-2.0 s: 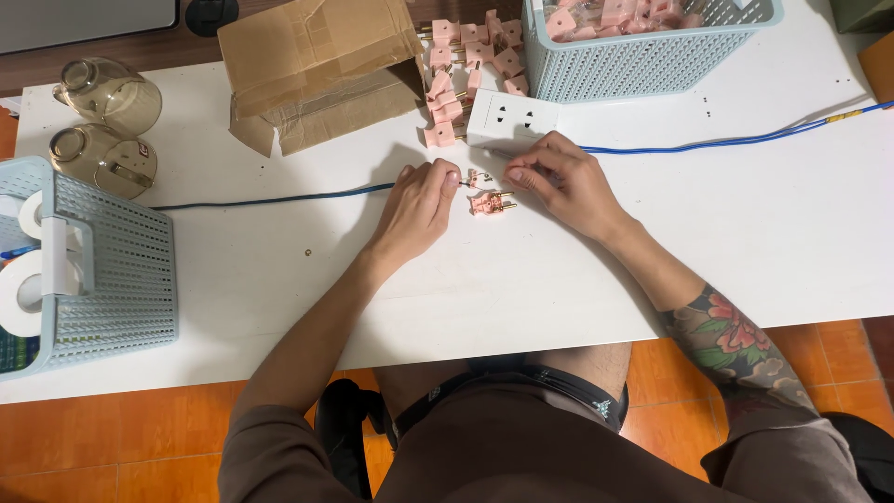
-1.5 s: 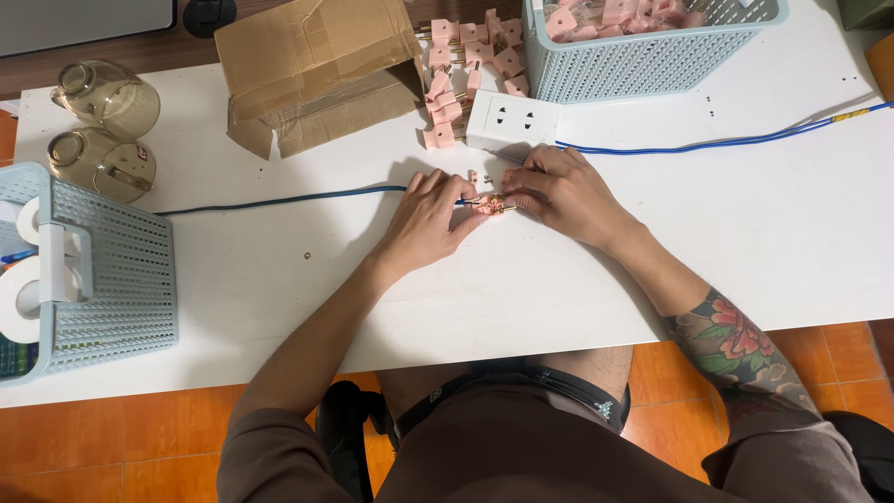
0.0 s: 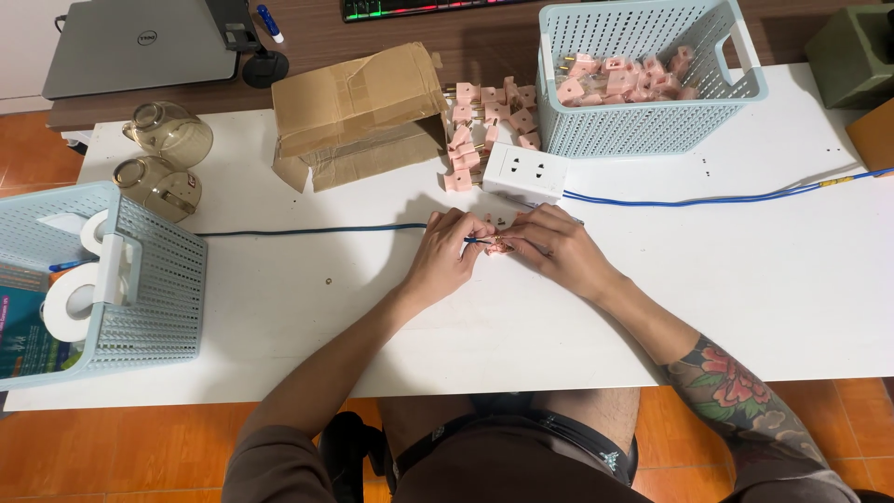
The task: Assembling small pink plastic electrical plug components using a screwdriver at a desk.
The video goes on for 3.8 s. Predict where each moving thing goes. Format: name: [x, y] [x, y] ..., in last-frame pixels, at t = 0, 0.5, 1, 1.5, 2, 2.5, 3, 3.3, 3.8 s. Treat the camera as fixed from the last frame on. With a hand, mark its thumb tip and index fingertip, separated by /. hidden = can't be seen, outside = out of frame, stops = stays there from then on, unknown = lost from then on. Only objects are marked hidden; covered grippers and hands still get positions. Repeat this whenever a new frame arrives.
right hand: [504, 244]/[503, 239] [504, 242]/[502, 235] [502, 243]/[502, 235] [516, 225]/[518, 218] [514, 228]/[512, 221] [508, 233]/[509, 226] stops

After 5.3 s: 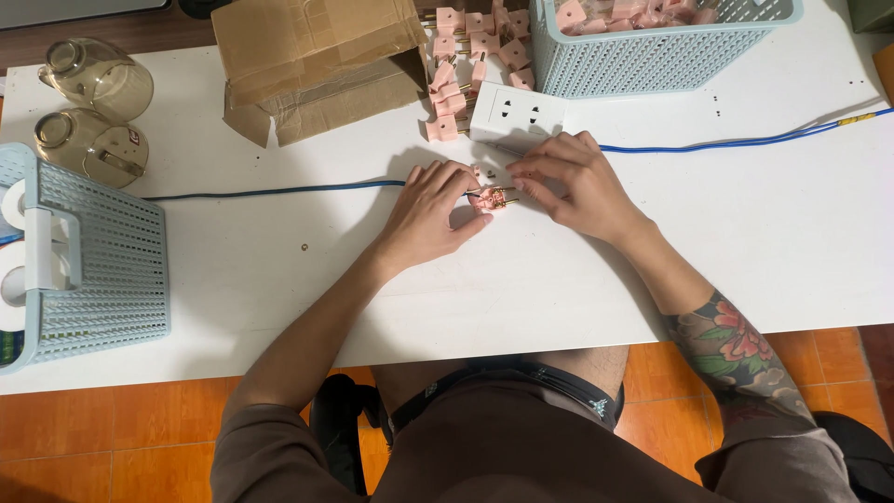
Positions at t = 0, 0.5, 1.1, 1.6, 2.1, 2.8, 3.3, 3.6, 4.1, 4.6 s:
left hand: [483, 216]/[473, 200] [482, 200]/[476, 205] [479, 195]/[473, 205] [481, 197]/[475, 207] [478, 189]/[472, 202] [475, 188]/[471, 194] [474, 186]/[472, 188] [495, 214]/[473, 192] [487, 211]/[476, 201] [486, 208]/[474, 204]
right hand: [511, 183]/[514, 175] [495, 193]/[500, 194] [497, 194]/[498, 181] [498, 193]/[502, 189] [504, 189]/[516, 171] [493, 194]/[496, 187] [498, 190]/[498, 183] [514, 175]/[515, 165] [504, 191]/[512, 181] [502, 195]/[510, 185]

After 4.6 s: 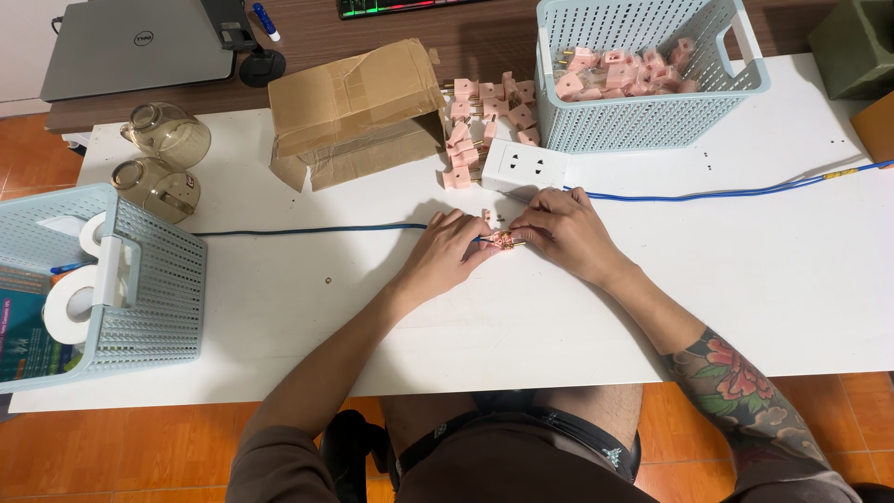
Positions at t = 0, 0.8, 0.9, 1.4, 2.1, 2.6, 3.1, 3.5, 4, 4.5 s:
left hand: [496, 249]/[485, 244] [494, 250]/[483, 244] [492, 249]/[483, 243] [485, 233]/[482, 239] [492, 233]/[474, 242] [481, 223]/[472, 242] [482, 224]/[475, 240] [486, 224]/[476, 241] [490, 231]/[480, 244] [491, 251]/[496, 225]
right hand: [511, 237]/[519, 228] [513, 233]/[523, 227] [514, 228]/[521, 223] [502, 235]/[503, 231] [498, 235]/[499, 226] [514, 223]/[514, 216] [513, 225]/[513, 218] [513, 226]/[513, 219] [505, 231]/[507, 222] [510, 237]/[514, 231]

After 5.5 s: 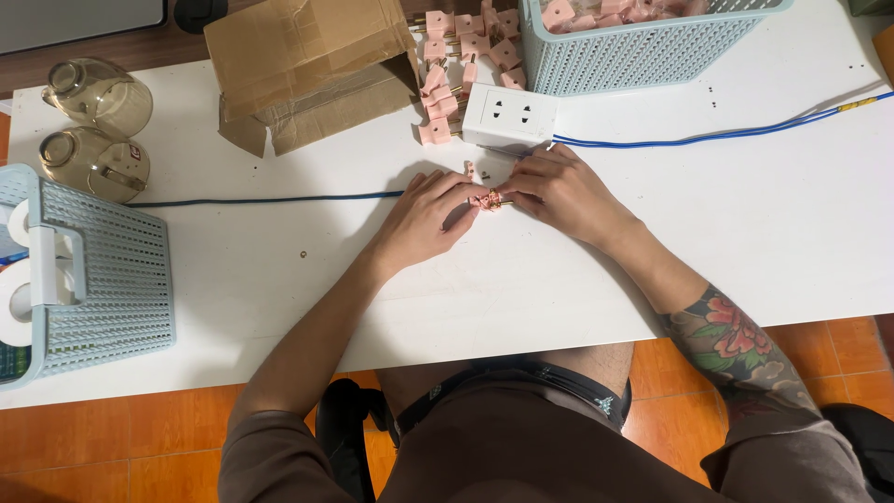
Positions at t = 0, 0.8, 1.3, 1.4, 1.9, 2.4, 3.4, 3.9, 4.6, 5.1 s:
clear-handled screwdriver: hidden [552, 160] [547, 121] [561, 121] [519, 143] [515, 156] [502, 166] [500, 163] [499, 168] [500, 173]
left hand: [476, 211]/[485, 194] [476, 211]/[482, 201] [476, 209]/[484, 200] [477, 210]/[483, 201] [476, 210]/[482, 203] [477, 208]/[481, 200] [476, 211]/[481, 198] [476, 211]/[478, 199] [476, 211]/[475, 207] [476, 212]/[474, 210]
right hand: [504, 196]/[506, 193] [552, 163]/[558, 150] [550, 133]/[564, 112] [554, 124]/[567, 108] [534, 135]/[522, 102] [519, 160]/[506, 132] [497, 171]/[496, 146] [507, 162]/[494, 137] [504, 165]/[491, 144] [493, 181]/[486, 152]

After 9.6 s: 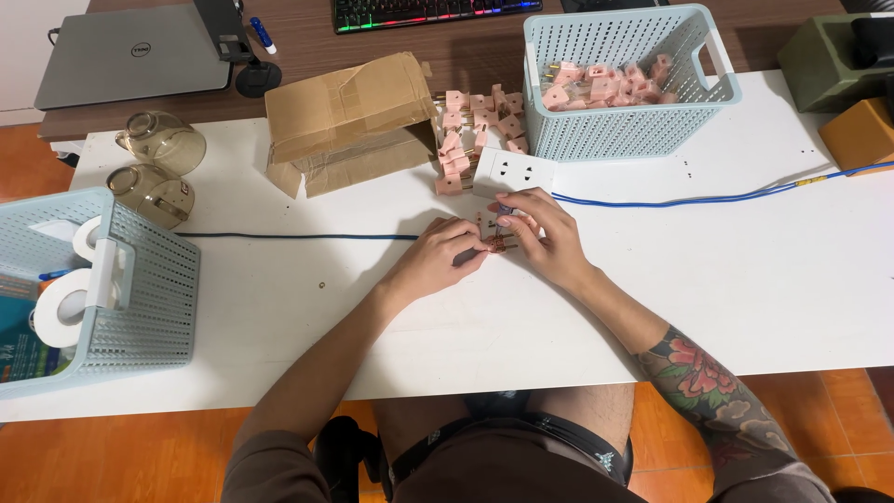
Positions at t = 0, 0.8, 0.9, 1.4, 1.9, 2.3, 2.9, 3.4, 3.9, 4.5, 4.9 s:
clear-handled screwdriver: [503, 212] [534, 193] [524, 197] [520, 208] hidden hidden hidden hidden hidden hidden hidden
right hand: [501, 219]/[498, 198] [531, 200]/[541, 191] [533, 204]/[538, 197] [522, 215]/[533, 215] [507, 245]/[512, 239] [508, 248]/[511, 244] [502, 246]/[503, 241] [497, 244]/[495, 238] [498, 244]/[495, 238] [491, 247]/[493, 237] [503, 239]/[509, 232]

